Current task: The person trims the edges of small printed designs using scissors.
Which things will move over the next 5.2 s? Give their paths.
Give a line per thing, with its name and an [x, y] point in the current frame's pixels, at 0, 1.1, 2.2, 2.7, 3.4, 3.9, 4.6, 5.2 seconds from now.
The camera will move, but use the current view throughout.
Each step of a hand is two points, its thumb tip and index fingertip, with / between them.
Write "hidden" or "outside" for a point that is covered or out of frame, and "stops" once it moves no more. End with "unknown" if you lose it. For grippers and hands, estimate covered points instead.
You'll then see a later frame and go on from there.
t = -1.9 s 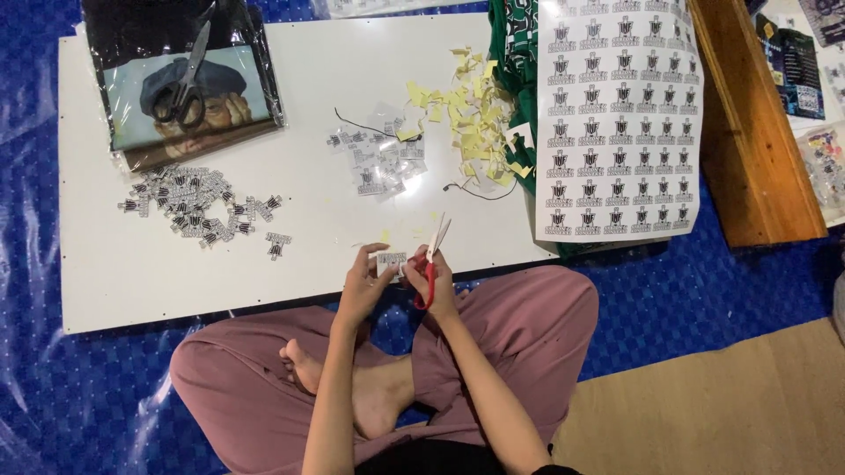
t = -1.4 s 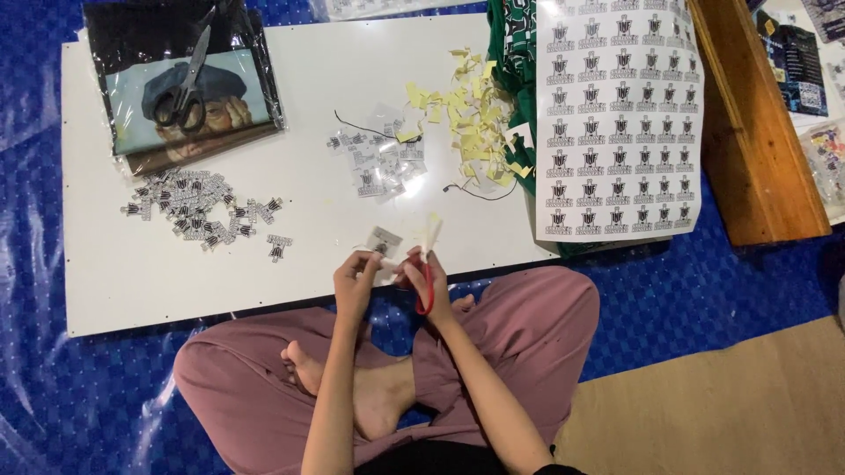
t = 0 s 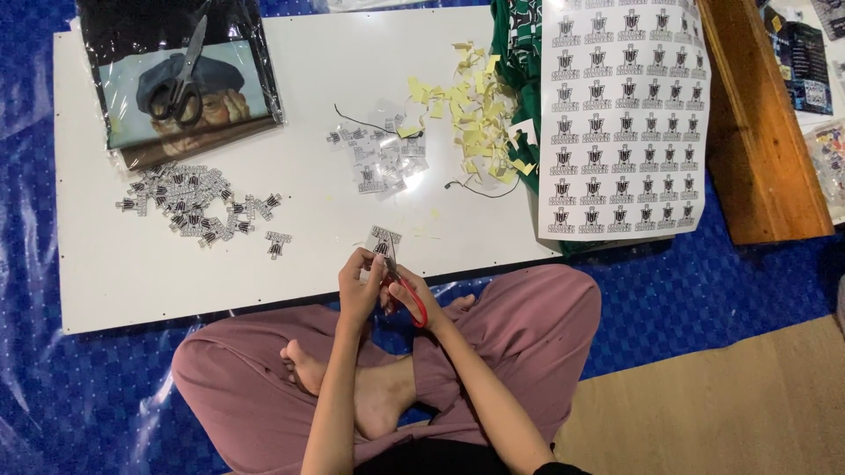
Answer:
right hand: [388, 286]/[379, 288] [388, 285]/[379, 286] [407, 292]/[374, 277] stops

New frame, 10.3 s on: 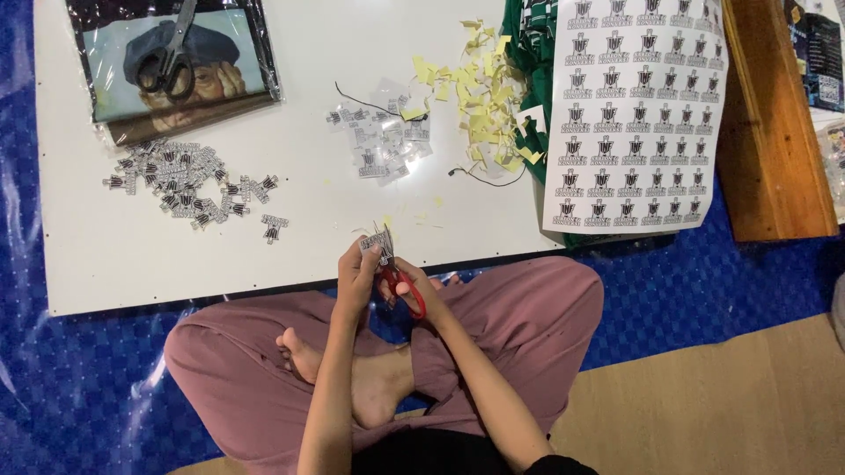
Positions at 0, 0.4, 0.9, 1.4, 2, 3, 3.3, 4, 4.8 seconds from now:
red-handled scissors: [395, 270] [395, 271] [395, 271] [395, 271] [429, 219] [423, 209] [424, 212] [425, 254] [395, 270]
small printed logo sticker: [376, 247] [377, 247] [379, 247] [379, 246] [416, 186] [408, 181] [409, 182] [413, 226] [373, 254]
left hand: [377, 247]/[381, 263] [378, 246]/[382, 263] [378, 244]/[380, 261] [376, 244]/[379, 261] [435, 297]/[436, 272] [540, 386]/[549, 349] [512, 404]/[517, 381] [382, 260]/[378, 241] [373, 253]/[372, 262]
right hand: [403, 290]/[377, 266] [403, 289]/[377, 266] [403, 290]/[378, 264] [401, 289]/[377, 265] [428, 226]/[411, 209] [423, 221]/[408, 210] [421, 214]/[407, 211] [436, 266]/[409, 250] [397, 282]/[381, 282]

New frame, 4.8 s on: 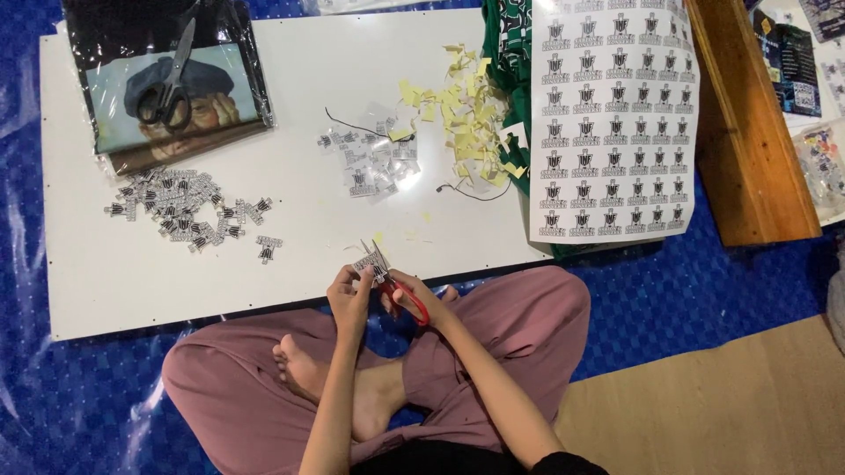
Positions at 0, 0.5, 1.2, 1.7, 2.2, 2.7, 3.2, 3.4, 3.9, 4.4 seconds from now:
left hand: [371, 268]/[370, 276] [373, 268]/[372, 275] [372, 268]/[371, 278] [367, 271]/[373, 280] [369, 268]/[370, 282] [369, 268]/[368, 286] [369, 269]/[367, 288] stops

